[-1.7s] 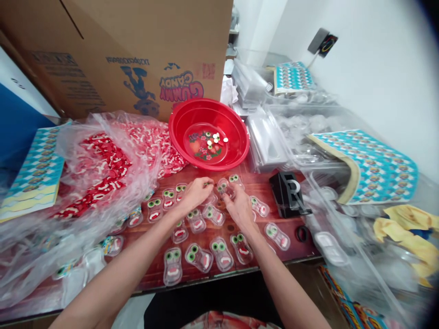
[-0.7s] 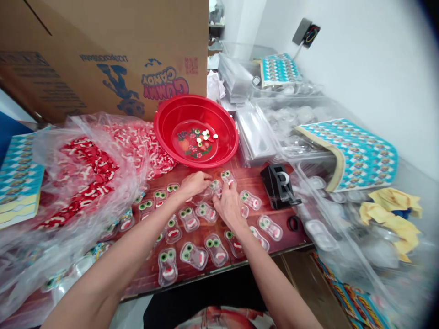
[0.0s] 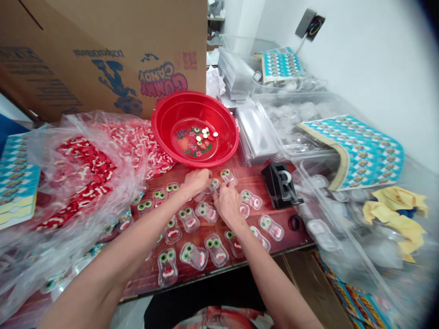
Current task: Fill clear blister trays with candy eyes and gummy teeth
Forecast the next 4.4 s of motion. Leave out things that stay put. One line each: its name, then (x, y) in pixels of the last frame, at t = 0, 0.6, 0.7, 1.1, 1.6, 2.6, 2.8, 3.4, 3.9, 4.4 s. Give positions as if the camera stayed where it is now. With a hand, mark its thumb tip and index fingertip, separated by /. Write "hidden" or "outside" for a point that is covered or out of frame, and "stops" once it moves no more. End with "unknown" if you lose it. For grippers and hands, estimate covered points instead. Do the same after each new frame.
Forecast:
clear plastic blister lid: hidden hidden hidden hidden hidden (218, 198) (222, 194) (218, 195) (218, 188) (216, 186)
clear plastic blister lid: hidden hidden hidden hidden (203, 193) (204, 210) (205, 225) (202, 212) (199, 196) (206, 194)
left hand: (212, 180)/(210, 180) (210, 181)/(209, 183) (211, 181)/(210, 182) (211, 180)/(209, 182) (213, 178)/(208, 185) (209, 198)/(210, 200) (218, 204)/(217, 206) (214, 199)/(210, 206) (205, 185)/(206, 186) (210, 181)/(210, 182)
right hand: (216, 193)/(220, 188) (217, 189)/(218, 187) (217, 190)/(219, 187) (216, 192)/(220, 184) (222, 192)/(220, 183) (222, 200)/(222, 199) (225, 195)/(229, 197) (224, 203)/(216, 189) (221, 193)/(221, 183) (217, 190)/(219, 184)

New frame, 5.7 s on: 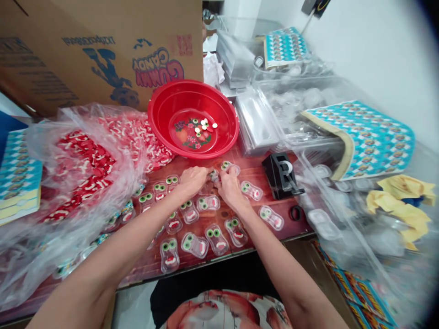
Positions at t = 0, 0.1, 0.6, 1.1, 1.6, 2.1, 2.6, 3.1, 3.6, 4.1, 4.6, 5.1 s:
clear plastic blister lid: hidden hidden hidden (197, 187) (189, 205) hidden hidden hidden hidden (179, 191) (187, 183) (188, 185)
left hand: (209, 178)/(212, 172) (209, 178)/(211, 174) (211, 179)/(214, 173) (197, 172)/(197, 181) (193, 182)/(192, 192) (190, 170)/(193, 170) (192, 171)/(195, 169) (193, 170)/(195, 168) (193, 169)/(194, 170) (177, 177)/(180, 182) (179, 174)/(183, 176) (182, 179)/(184, 178)
right hand: (220, 183)/(218, 178) (221, 183)/(218, 180) (220, 183)/(219, 180) (218, 185)/(219, 177) (197, 195)/(195, 189) (203, 171)/(200, 168) (203, 172)/(201, 173) (206, 171)/(202, 170) (204, 185)/(203, 183) (184, 188)/(179, 187) (191, 177)/(185, 176) (190, 175)/(188, 174)

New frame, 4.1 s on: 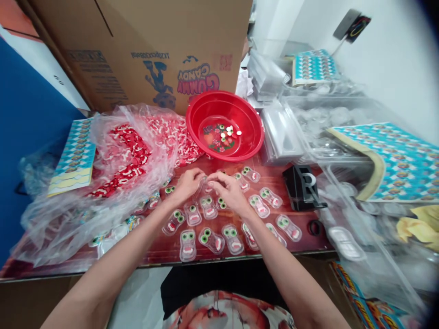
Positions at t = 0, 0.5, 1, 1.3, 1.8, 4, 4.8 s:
clear plastic blister lid: hidden hidden hidden hidden hidden (102, 259) (173, 262)
left hand: (203, 174)/(204, 179) (203, 172)/(206, 174) (205, 177)/(206, 176) (205, 177)/(206, 176) (208, 175)/(211, 174) (97, 265)/(110, 254) (166, 270)/(166, 238)
right hand: (212, 183)/(206, 182) (214, 176)/(208, 175) (214, 174)/(210, 173) (218, 179)/(214, 178) (220, 186)/(217, 184) unknown

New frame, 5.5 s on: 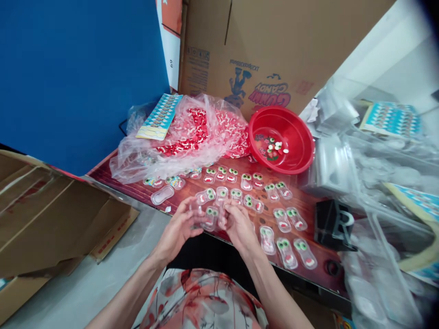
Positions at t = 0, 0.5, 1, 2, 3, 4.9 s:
clear plastic blister lid: (222, 215) (216, 216) (232, 177) (231, 174) (228, 174) (236, 174)
clear plastic blister lid: (199, 217) (215, 219) hidden hidden hidden (214, 179)
left hand: (197, 212)/(198, 202) (218, 212)/(212, 214) (224, 178)/(225, 173) (226, 174)/(228, 168) (224, 172)/(226, 168) (213, 170)/(215, 166)
right hand: (223, 207)/(226, 211) (225, 209)/(225, 208) (238, 176)/(236, 176) (238, 169)/(236, 170) (232, 170)/(233, 170) (215, 184)/(214, 178)

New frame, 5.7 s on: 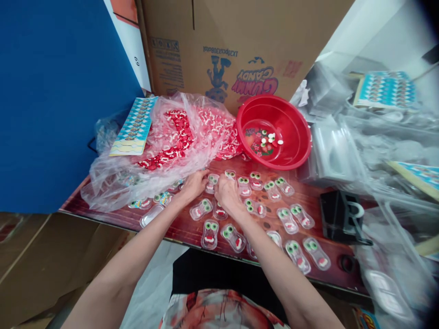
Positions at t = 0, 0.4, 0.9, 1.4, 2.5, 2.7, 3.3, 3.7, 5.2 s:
clear empty blister shell: (152, 216) (152, 216) (152, 216) (152, 216) (181, 238) (183, 245) (183, 250) (185, 248) (187, 246)
left hand: (207, 181)/(210, 173) (209, 180)/(213, 175) (212, 181)/(213, 182) (198, 193)/(201, 190) (189, 254)/(175, 224) (188, 269)/(184, 237) (194, 273)/(199, 260) (193, 272)/(199, 253) (194, 267)/(198, 257)
right hand: (218, 186)/(220, 180) (216, 187)/(218, 179) (217, 188)/(217, 177) (219, 190)/(219, 185) (183, 245)/(188, 242) (186, 263)/(189, 255) (184, 265)/(188, 262) (186, 264)/(189, 262) (187, 256)/(191, 256)

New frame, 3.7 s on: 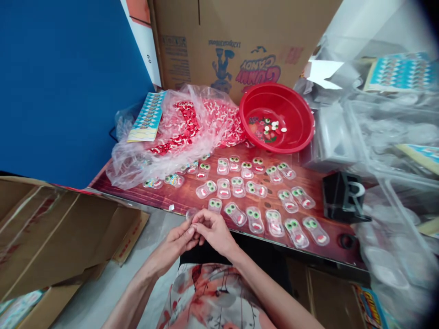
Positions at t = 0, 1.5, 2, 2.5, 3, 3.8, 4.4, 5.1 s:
left hand: (198, 230)/(204, 220) (199, 226)/(203, 223) (201, 227)/(201, 231) (196, 227)/(202, 222) (195, 225)/(201, 217) (197, 224)/(201, 220) (198, 224)/(201, 225) (201, 223)/(203, 211)

